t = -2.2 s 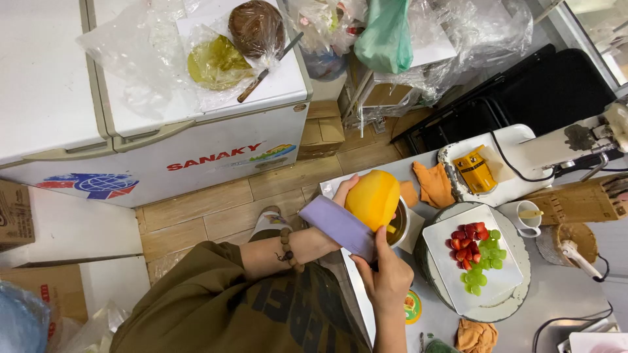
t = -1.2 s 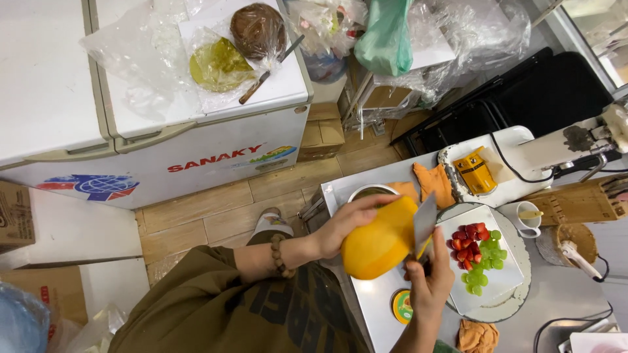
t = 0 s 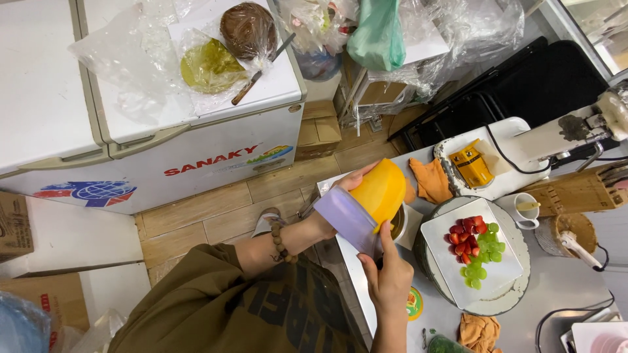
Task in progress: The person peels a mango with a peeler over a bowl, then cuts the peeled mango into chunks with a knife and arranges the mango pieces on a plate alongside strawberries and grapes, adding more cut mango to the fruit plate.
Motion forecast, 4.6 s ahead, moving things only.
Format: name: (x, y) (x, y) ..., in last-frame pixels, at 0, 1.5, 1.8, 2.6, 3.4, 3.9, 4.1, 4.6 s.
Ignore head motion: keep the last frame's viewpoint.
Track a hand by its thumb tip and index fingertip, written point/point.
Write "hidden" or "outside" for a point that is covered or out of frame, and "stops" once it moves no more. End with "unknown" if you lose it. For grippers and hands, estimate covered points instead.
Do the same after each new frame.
yellow mango: (378, 196) (344, 236) (339, 241) (333, 238) (347, 185) (375, 194) (375, 196) (382, 206)
broad-bladed kitchen knife: (351, 225) (375, 246) (372, 254) (373, 244) (400, 214) (352, 223) (346, 223) (343, 231)
left hand: (359, 176)/(382, 164) (352, 214)/(386, 215) (351, 217)/(383, 225) (347, 220)/(386, 227) (330, 162)/(359, 165) (351, 167)/(386, 181) (358, 172)/(387, 185) (371, 176)/(398, 192)
right hand: (356, 254)/(388, 224) (386, 276)/(403, 236) (389, 280)/(406, 232) (390, 272)/(388, 241) (387, 243)/(418, 217) (353, 249)/(389, 216) (349, 248)/(384, 217) (352, 255)/(381, 230)

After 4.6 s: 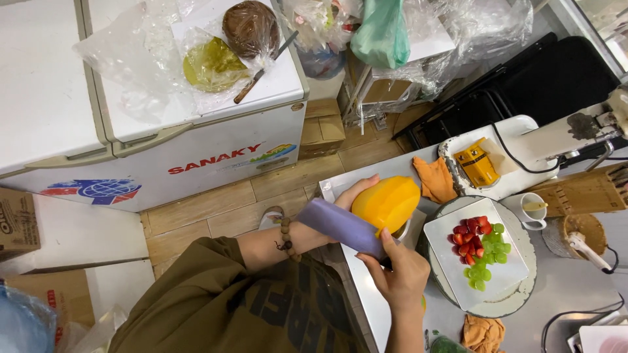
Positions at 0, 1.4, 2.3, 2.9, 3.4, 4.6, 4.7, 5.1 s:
yellow mango: (386, 205) (384, 199) (381, 239) (366, 199) (357, 194) (370, 197) (370, 197) (373, 201)
broad-bladed kitchen knife: (346, 229) (355, 239) (444, 219) (405, 212) (407, 205) (340, 229) (340, 228) (341, 239)
left hand: (375, 175)/(403, 191) (370, 184)/(393, 163) (366, 222)/(400, 198) (349, 170)/(384, 179) (342, 168)/(376, 174) (353, 179)/(385, 187) (354, 179)/(387, 189) (359, 177)/(391, 188)
right hand: (356, 255)/(384, 229) (363, 267)/(397, 229) (422, 252)/(452, 225) (388, 242)/(393, 216) (389, 235)/(392, 212) (346, 254)/(378, 222) (348, 253)/(378, 223) (352, 265)/(384, 224)

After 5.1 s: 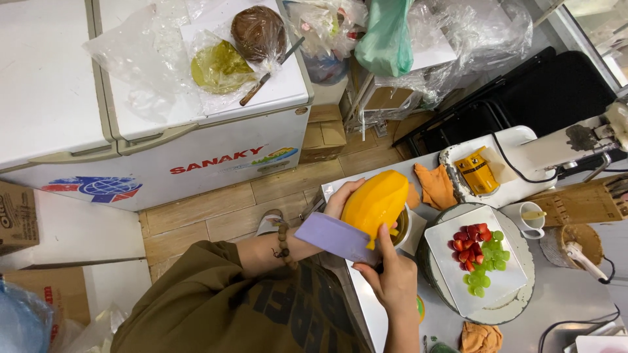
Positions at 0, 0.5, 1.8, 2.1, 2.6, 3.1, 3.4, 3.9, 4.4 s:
yellow mango: (375, 204) (375, 227) (376, 199) (381, 202) (378, 218) (363, 215) (363, 209) (380, 214) (372, 230)
broad-bladed kitchen knife: (342, 241) (405, 223) (350, 227) (357, 223) (374, 222) (426, 198) (417, 218) (365, 229) (380, 234)
left hand: (362, 180)/(393, 191) (369, 194)/(396, 190) (360, 179)/(385, 181) (365, 181)/(391, 182) (362, 188)/(399, 183) (355, 188)/(385, 180) (354, 184)/(380, 173) (368, 199)/(391, 179) (363, 210)/(399, 193)
right hand: (352, 267)/(385, 227) (398, 254)/(443, 222) (356, 255)/(389, 221) (362, 254)/(386, 228) (380, 255)/(404, 227) (408, 237)/(420, 212) (402, 254)/(433, 224) (368, 262)/(401, 232) (379, 263)/(413, 235)

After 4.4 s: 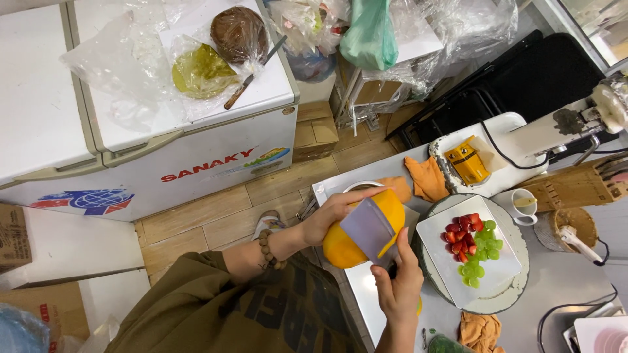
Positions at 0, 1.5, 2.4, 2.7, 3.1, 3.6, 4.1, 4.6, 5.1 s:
yellow mango: (363, 229) (341, 191) (367, 199) (371, 203) (369, 216) (363, 224) (350, 240) (342, 243) (342, 241)
broad-bladed kitchen knife: (372, 232) (397, 201) (340, 227) (342, 228) (348, 232) (356, 238) (383, 242) (382, 252) (386, 234)
left hand: (352, 210)/(388, 191) (328, 167)/(360, 171) (353, 178)/(384, 189) (358, 180)/(390, 174) (358, 185)/(394, 182) (352, 198)/(389, 192) (348, 208)/(390, 206) (345, 210)/(383, 221) (348, 209)/(382, 217)
right hand: (373, 262)/(405, 232) (385, 235)/(389, 210) (351, 260)/(374, 230) (353, 261)/(381, 227) (360, 266)/(396, 224) (364, 267)/(399, 226) (383, 273)/(403, 231) (384, 267)/(389, 241) (383, 262)/(389, 227)

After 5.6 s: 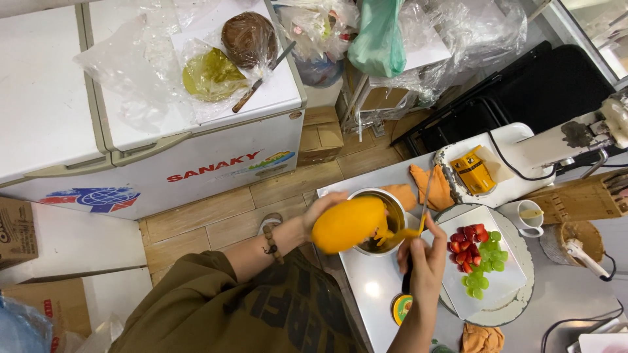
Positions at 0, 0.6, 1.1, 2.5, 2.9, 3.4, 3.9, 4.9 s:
yellow mango: (348, 225) (347, 211) (368, 213) (376, 211) (377, 213) (378, 215) (377, 220) (363, 235)
broad-bladed kitchen knife: (424, 209) (412, 211) (340, 243) (344, 236) (344, 231) (355, 227) (360, 226) (382, 218)
left hand: (346, 194)/(376, 209) (331, 188)/(357, 192) (363, 190)/(379, 198) (371, 197)/(379, 189) (372, 205)/(383, 189) (373, 213)/(388, 186) (372, 214)/(390, 193) (370, 234)/(386, 208)
right hand: (416, 240)/(426, 219) (394, 242)/(419, 220) (351, 271)/(380, 230) (359, 265)/(375, 228) (363, 265)/(383, 227) (373, 264)/(397, 225) (377, 264)/(404, 223) (394, 255)/(415, 216)

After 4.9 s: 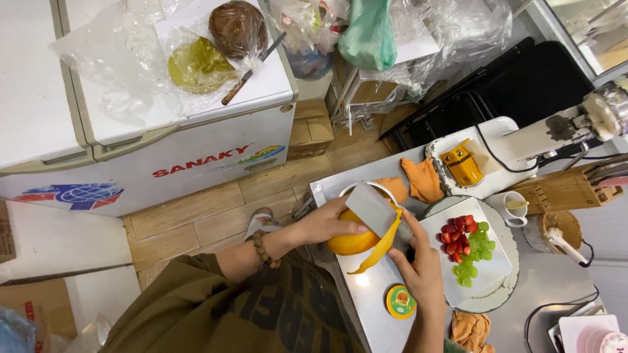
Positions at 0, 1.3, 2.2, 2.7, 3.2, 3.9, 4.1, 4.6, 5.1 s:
yellow mango: (357, 230) (350, 190) (363, 199) (369, 198) (370, 202) (369, 213) (368, 221) (361, 229) (350, 234)
broad-bladed kitchen knife: (376, 213) (356, 224) (334, 227) (338, 220) (344, 216) (359, 222) (367, 218) (366, 219) (361, 221)
left hand: (365, 230)/(380, 204) (341, 169)/(364, 181) (359, 172)/(377, 185) (362, 179)/(377, 183) (362, 192)/(377, 174) (367, 205)/(384, 187) (370, 226)/(387, 194) (364, 238)/(385, 200) (353, 239)/(378, 207)
right hand: (388, 250)/(409, 211) (360, 250)/(384, 212) (347, 248)/(372, 210) (352, 246)/(370, 215) (358, 250)/(380, 217) (370, 251)/(396, 214) (383, 247)/(398, 220) (379, 247)/(403, 215) (379, 250)/(400, 210)

